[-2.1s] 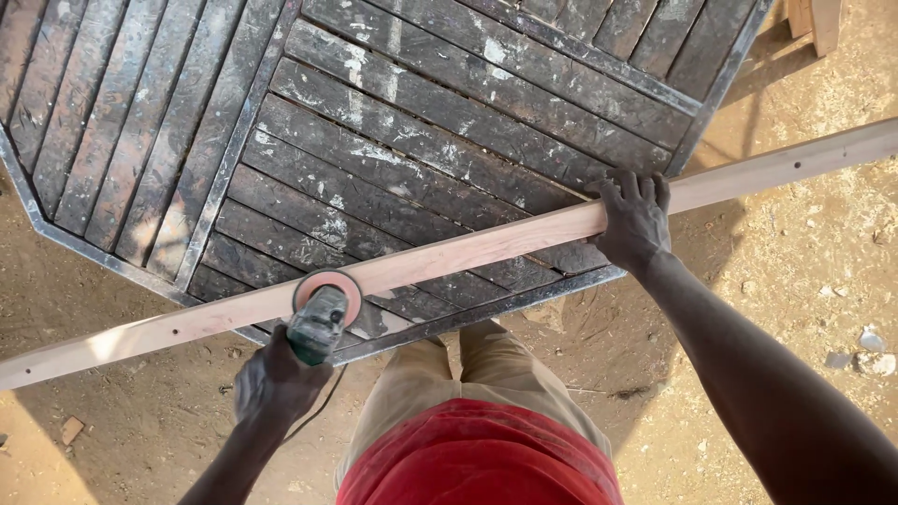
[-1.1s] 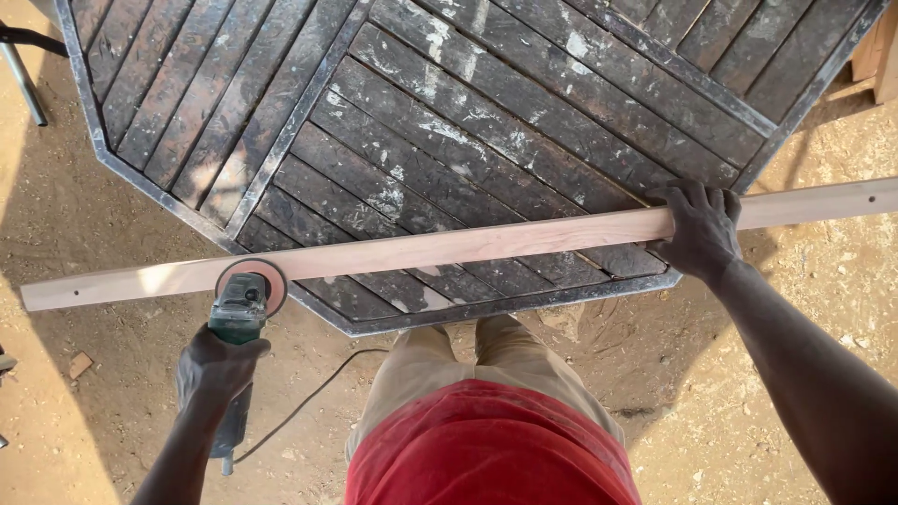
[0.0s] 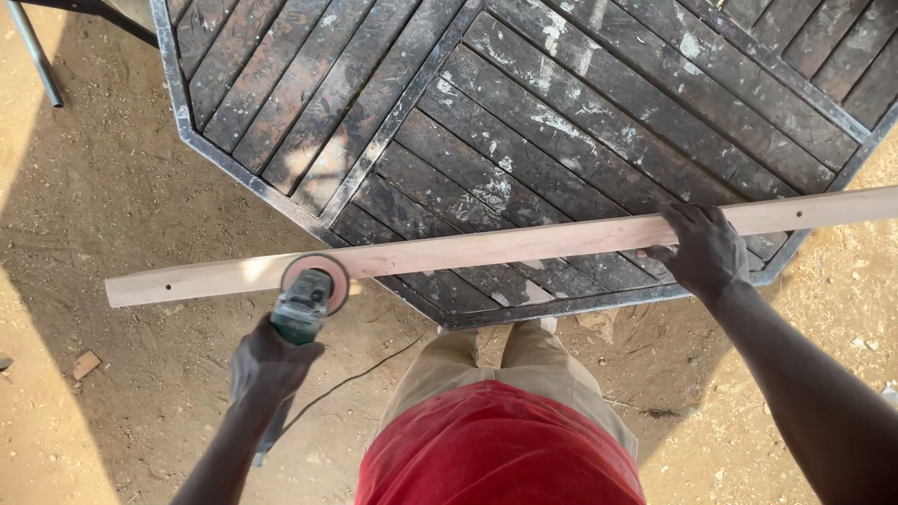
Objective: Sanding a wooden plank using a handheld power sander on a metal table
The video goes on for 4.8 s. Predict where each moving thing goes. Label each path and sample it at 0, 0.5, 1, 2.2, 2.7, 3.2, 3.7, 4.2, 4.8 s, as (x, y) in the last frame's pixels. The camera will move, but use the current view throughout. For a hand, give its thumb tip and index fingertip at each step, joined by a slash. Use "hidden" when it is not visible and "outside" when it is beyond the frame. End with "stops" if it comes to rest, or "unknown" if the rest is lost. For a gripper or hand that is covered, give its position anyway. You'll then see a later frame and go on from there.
green angle grinder with sanding disc: (297, 317) (496, 294) (473, 295) (465, 300) (357, 330) (449, 290) (369, 314) (395, 305) (259, 343)
long pale wooden plank: (533, 243) (545, 241) (548, 241) (539, 244) (614, 241) (623, 240) (617, 242) (581, 248) (560, 249)
left hand: (323, 349)/(299, 330) (483, 323)/(471, 304) (472, 325)/(452, 308) (460, 329)/(441, 311) (373, 358)/(350, 345) (455, 318)/(431, 300) (392, 345)/(366, 331) (404, 339)/(387, 322) (289, 371)/(264, 361)
right hand: (646, 252)/(662, 206) (646, 251)/(660, 205) (648, 250)/(661, 207) (556, 261)/(548, 219) (694, 253)/(681, 201) (643, 260)/(650, 207) (641, 255)/(654, 210) (573, 269)/(581, 214) (559, 269)/(570, 228)

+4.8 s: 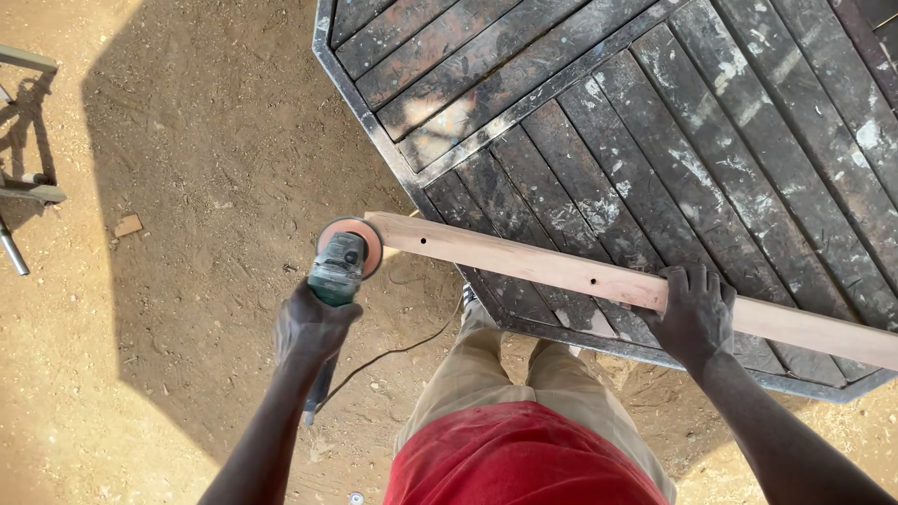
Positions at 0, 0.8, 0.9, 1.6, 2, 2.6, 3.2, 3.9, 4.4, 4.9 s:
green angle grinder with sanding disc: (335, 278) (331, 264) (429, 276) (351, 296) (584, 319) (548, 336) (546, 331) (383, 287) (326, 262) (446, 270)
long pale wooden plank: (645, 290) (646, 290) (649, 288) (649, 291) (684, 300) (721, 307) (719, 296) (661, 308) (632, 297) (624, 295)
left hand: (357, 315)/(331, 296) (359, 302)/(333, 286) (437, 314)/(416, 295) (379, 333)/(352, 310) (568, 348)/(553, 317) (558, 376)/(531, 338) (551, 378)/(522, 344) (396, 321)/(369, 306) (332, 297)/(317, 275) (439, 295)/(425, 279)
right hand: (636, 310)/(667, 274) (635, 311)/(665, 273) (636, 311)/(666, 272) (631, 309)/(663, 271) (672, 321)/(690, 271) (747, 339)/(776, 301) (707, 329)/(739, 281) (671, 320)/(709, 293) (617, 318)/(656, 277) (617, 317)/(653, 282)

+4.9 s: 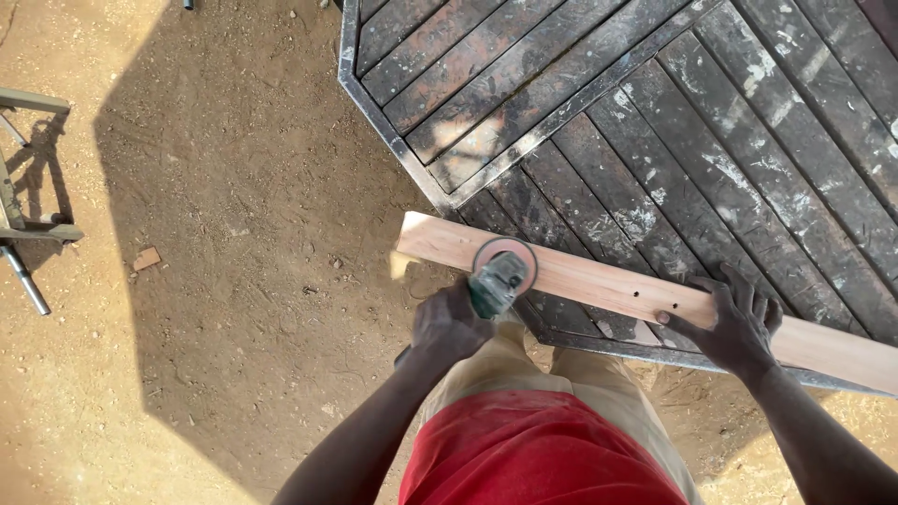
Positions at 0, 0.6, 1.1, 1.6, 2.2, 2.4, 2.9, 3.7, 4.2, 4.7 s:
green angle grinder with sanding disc: (491, 289) (477, 278) (368, 258) (432, 293) (383, 316) (373, 300) (513, 299) (562, 288) (436, 269) (613, 324)
long pale wooden plank: (666, 300) (671, 299) (672, 300) (666, 299) (673, 304) (667, 301) (667, 299) (683, 306) (711, 312) (718, 316)
left hand: (487, 315)/(470, 299) (472, 314)/(459, 291) (385, 294)/(370, 273) (432, 327)/(415, 302) (401, 341)/(372, 334) (393, 329)/(367, 318) (504, 327)/(484, 299) (549, 317)/(529, 286) (451, 311)/(422, 286) (595, 355)/(574, 308)
right hand: (662, 323)/(694, 285) (663, 323)/(693, 282) (664, 323)/(696, 283) (665, 322)/(695, 282) (665, 323)/(694, 282) (664, 323)/(696, 283) (665, 321)/(694, 279) (664, 333)/(693, 275) (702, 344)/(733, 279) (734, 357)/(763, 294)

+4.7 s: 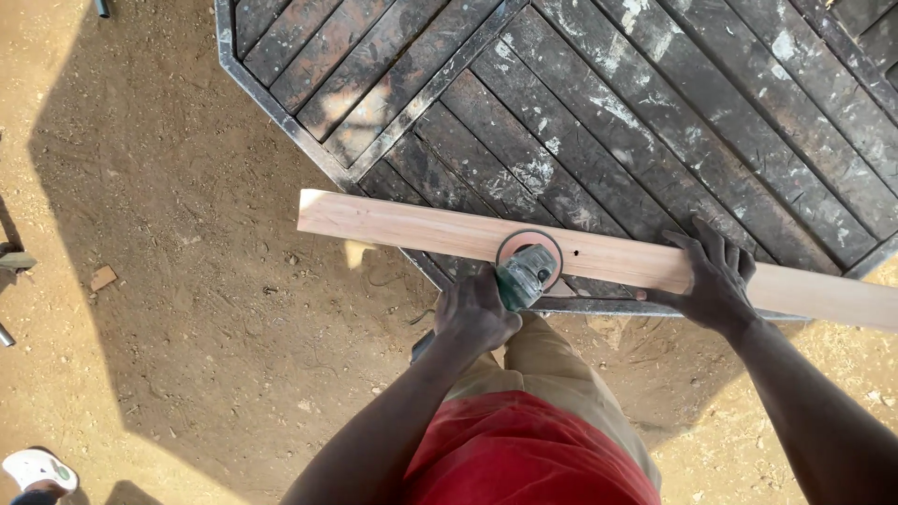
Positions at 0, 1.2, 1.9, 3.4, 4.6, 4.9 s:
green angle grinder with sanding disc: (519, 282) (393, 285) (529, 289) (613, 282) (388, 282) (285, 277)
long pale wooden plank: (624, 262) (644, 264) (657, 268) (666, 268) (600, 256) (600, 258)
left hand: (505, 315)/(481, 272) (404, 327)/(382, 305) (519, 318)/(504, 303) (599, 313)/(575, 279) (409, 313)/(381, 299) (311, 308)/(294, 298)
right hand: (640, 301)/(663, 235) (636, 293)/(665, 234) (661, 301)/(664, 235) (661, 297)/(669, 233) (659, 305)/(667, 239) (659, 305)/(667, 239)

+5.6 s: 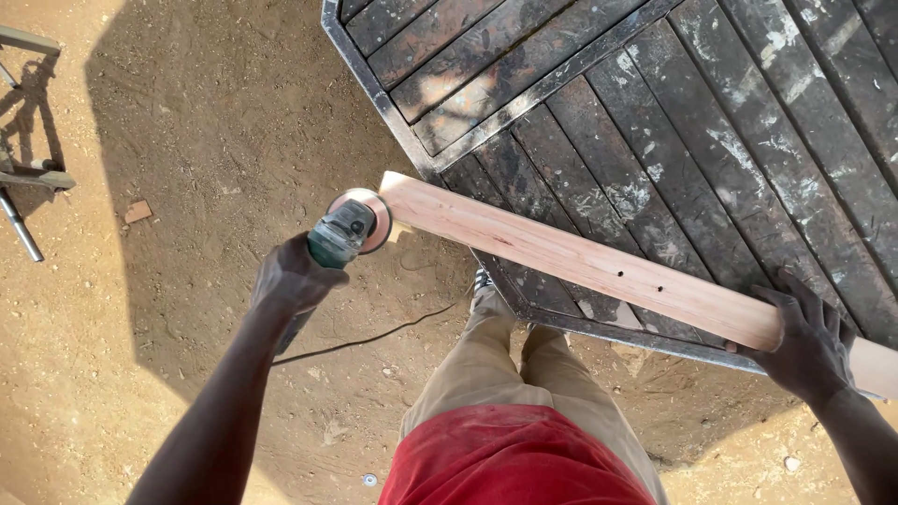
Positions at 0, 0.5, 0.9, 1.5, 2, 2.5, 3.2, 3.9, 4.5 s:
green angle grinder with sanding disc: (335, 240) (367, 213) (437, 250) (450, 244) (549, 288) (570, 301) (625, 338) (609, 343) (607, 345)
long pale wooden plank: (662, 290) (663, 290) (657, 290) (676, 298) (699, 303) (704, 308) (685, 280) (702, 273) (710, 291)
left hand: (350, 280)/(334, 255) (370, 257)/(358, 215) (427, 283)/(416, 251) (445, 275)/(424, 241) (528, 306)/(520, 271) (547, 323)/(539, 286) (611, 377)/(598, 330) (603, 383)/(582, 346) (603, 386)/(580, 347)
right hand: (730, 353)/(756, 287) (728, 352)/(758, 287) (725, 352)/(756, 288) (725, 352)/(757, 288) (740, 355)/(792, 289) (819, 377)/(858, 332) (829, 379)/(838, 303) (859, 367)/(846, 293) (830, 382)/(848, 307)

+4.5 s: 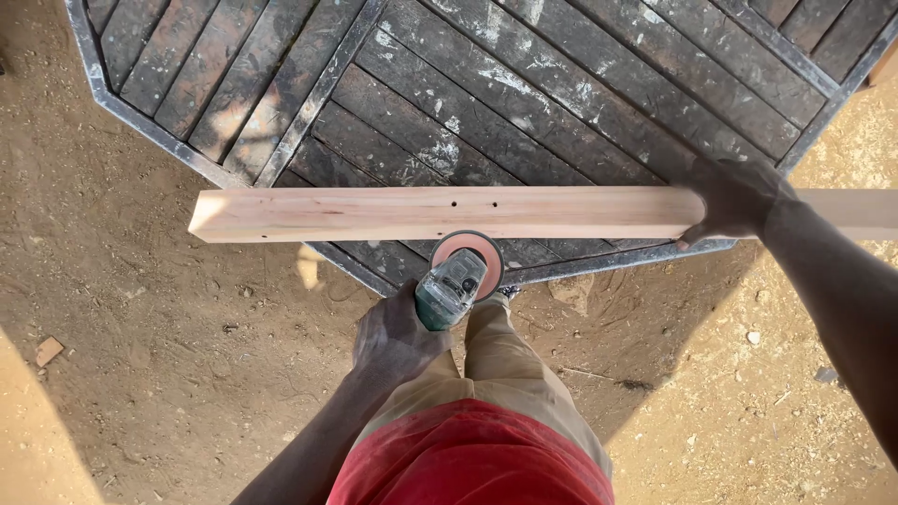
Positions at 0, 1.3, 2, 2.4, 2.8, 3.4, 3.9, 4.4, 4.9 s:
green angle grinder with sanding disc: (445, 295) (250, 305) (306, 273) (406, 260) (399, 274) (450, 281) (282, 322) (455, 294) (336, 295)
long pale wooden plank: (561, 212) (477, 238) (484, 239) (508, 236) (498, 233) (505, 230) (501, 231) (502, 228) (493, 228)
left hand: (449, 333)/(426, 305) (249, 341)/(239, 311) (315, 308)/(292, 290) (402, 291)/(378, 262) (401, 304)/(370, 278) (440, 317)/(422, 286) (309, 357)/(281, 337) (447, 330)/(430, 298) (359, 332)/(331, 308)
right hand: (678, 251)/(668, 179) (622, 253)/(635, 180) (618, 254)/(630, 182) (611, 250)/(635, 182) (610, 251)/(630, 178) stops

